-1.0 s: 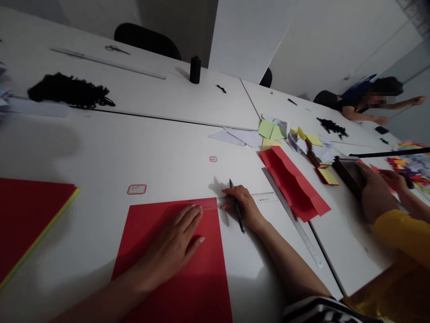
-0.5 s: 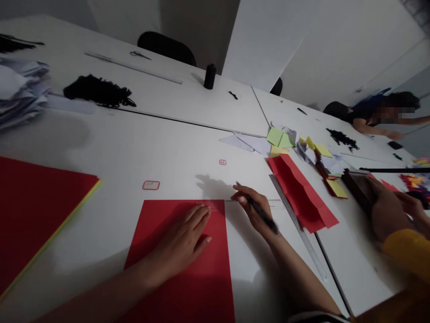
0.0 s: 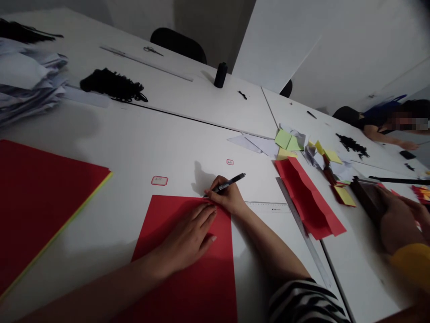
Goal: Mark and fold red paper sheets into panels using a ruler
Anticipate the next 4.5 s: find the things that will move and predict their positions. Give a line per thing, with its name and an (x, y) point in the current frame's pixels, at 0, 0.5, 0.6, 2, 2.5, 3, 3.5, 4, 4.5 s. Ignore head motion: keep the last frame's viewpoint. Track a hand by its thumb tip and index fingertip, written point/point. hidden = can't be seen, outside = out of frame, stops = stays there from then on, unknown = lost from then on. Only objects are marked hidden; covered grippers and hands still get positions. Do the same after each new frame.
red paper sheet: (187, 256) (187, 256) (187, 256) (187, 256) (187, 256) (185, 252) (183, 255) (178, 271) (176, 281)
clear plastic ruler: (245, 205) (245, 205) (245, 205) (251, 213) (255, 213) (258, 211) stops
black pen: (227, 185) (229, 186) (228, 186) (258, 227) (260, 225) (264, 223) stops
left hand: (214, 234)/(220, 213) (215, 234)/(221, 213) (216, 234)/(221, 213) (183, 209)/(188, 192) (116, 293)/(133, 266) (158, 295)/(170, 268) (155, 288)/(165, 262) (136, 286)/(151, 260) (108, 277)/(124, 255)
right hand: (205, 192)/(212, 192) (208, 191)/(217, 194) (208, 192)/(217, 194) (253, 218)/(244, 210) (254, 217)/(246, 209) (261, 216)/(251, 206) stops

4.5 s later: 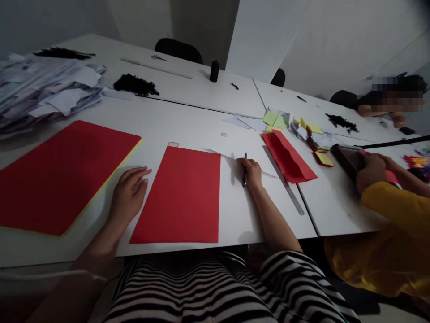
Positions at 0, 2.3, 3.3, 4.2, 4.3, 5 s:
red paper sheet: (184, 193) (174, 189) (169, 191) (173, 190) (174, 189) (181, 183)
clear plastic ruler: (241, 161) (204, 185) (198, 186) (205, 188) (206, 187) (210, 183)
black pen: (245, 170) (207, 211) (230, 166) (224, 174) (226, 173) (229, 169)
left hand: (147, 179)/(153, 172) (196, 226)/(201, 225) (196, 171)/(190, 154) (196, 172)/(197, 161) (196, 172)/(197, 161) (205, 166)/(204, 157)
right hand: (243, 165)/(237, 161) (209, 203)/(200, 196) (223, 163)/(223, 158) (226, 176)/(222, 168) (224, 175)/(222, 168) (228, 169)/(226, 164)

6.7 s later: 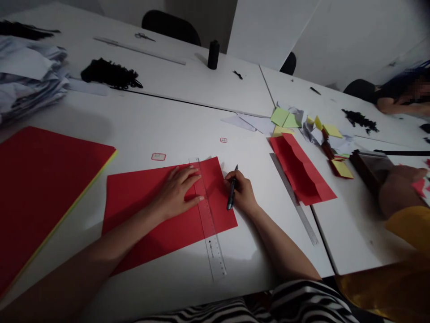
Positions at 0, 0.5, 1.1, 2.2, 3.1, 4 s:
red paper sheet: (169, 212) (169, 212) (169, 212) (169, 212) (162, 213) (157, 212)
black pen: (232, 188) (232, 189) (233, 188) (234, 187) (221, 204) (221, 218)
right hand: (226, 183)/(227, 182) (226, 183)/(227, 181) (227, 182)/(227, 181) (227, 181)/(228, 180) (209, 202)/(216, 197) (221, 213)/(212, 207)

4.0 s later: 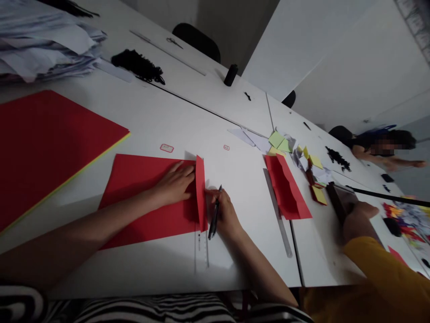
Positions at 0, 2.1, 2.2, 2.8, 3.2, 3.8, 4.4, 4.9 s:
clear plastic ruler: (202, 220) (198, 220) (197, 219) (194, 219) (192, 220) (195, 219) stops
black pen: (215, 214) (207, 166) (208, 166) (204, 191) (202, 176) (206, 195) (207, 230) (211, 268)
right hand: (214, 210)/(209, 202) (206, 160)/(207, 161) (205, 160)/(208, 161) (206, 185)/(200, 179) (203, 168)/(197, 169) (207, 188)/(200, 180) (210, 217)/(201, 213) (216, 250)/(203, 244)

